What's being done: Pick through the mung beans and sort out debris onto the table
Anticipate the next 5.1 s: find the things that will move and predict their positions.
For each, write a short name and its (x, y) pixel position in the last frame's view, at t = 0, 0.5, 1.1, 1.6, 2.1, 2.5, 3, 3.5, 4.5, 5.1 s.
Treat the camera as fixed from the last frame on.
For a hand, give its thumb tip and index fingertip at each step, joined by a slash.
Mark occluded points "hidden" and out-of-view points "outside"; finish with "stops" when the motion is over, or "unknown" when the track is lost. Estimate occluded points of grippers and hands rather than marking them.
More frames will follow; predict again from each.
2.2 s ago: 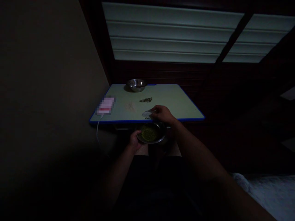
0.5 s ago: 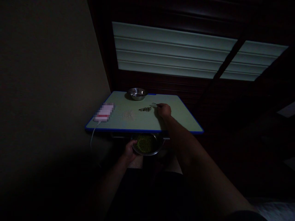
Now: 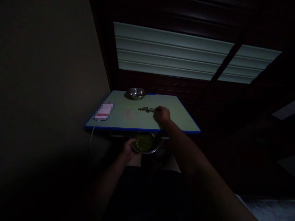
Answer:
clear plastic scoop: (152, 110) (152, 110) (157, 112) (157, 113) (157, 115) (152, 115) (153, 112) (153, 112) (151, 111) (151, 112)
right hand: (156, 111)/(154, 110) (156, 111)/(154, 110) (161, 114)/(160, 112) (161, 112)/(161, 112) (161, 115)/(161, 116) (154, 116)/(154, 117) (157, 114)/(156, 114) (156, 113)/(155, 114) stops

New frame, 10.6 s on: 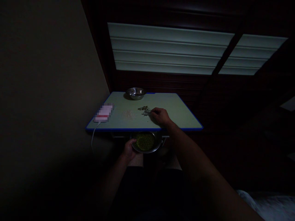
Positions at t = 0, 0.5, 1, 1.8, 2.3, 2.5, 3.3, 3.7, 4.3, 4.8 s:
clear plastic scoop: (147, 112) (146, 116) (149, 115) (145, 124) (145, 125) (145, 125) (154, 108) (156, 110) stops
right hand: (151, 113)/(150, 114) (151, 115)/(150, 115) (153, 114)/(152, 112) (150, 124)/(149, 121) (150, 125)/(149, 121) (150, 124)/(149, 121) (159, 110)/(157, 109) (159, 110)/(157, 110) stops

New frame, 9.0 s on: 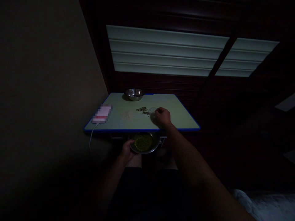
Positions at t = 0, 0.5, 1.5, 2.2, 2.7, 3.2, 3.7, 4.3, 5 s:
clear plastic scoop: (153, 111) (152, 112) (153, 112) (153, 111) (153, 112) (152, 112) (152, 113) (151, 114) (143, 122)
right hand: (156, 112)/(155, 113) (156, 112)/(154, 113) (156, 112)/(155, 113) (156, 112)/(156, 112) (156, 113)/(155, 113) (156, 113)/(155, 113) (156, 114)/(155, 114) (155, 115)/(154, 115) (148, 123)/(150, 123)

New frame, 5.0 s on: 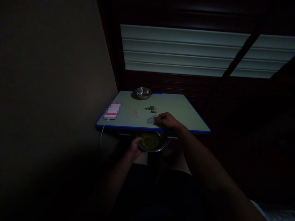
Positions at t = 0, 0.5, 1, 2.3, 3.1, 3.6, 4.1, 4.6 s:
clear plastic scoop: (152, 120) (151, 123) (151, 123) (161, 109) stops
right hand: (156, 122)/(158, 122) (156, 125)/(157, 126) (156, 125)/(157, 126) (165, 111)/(163, 111) stops

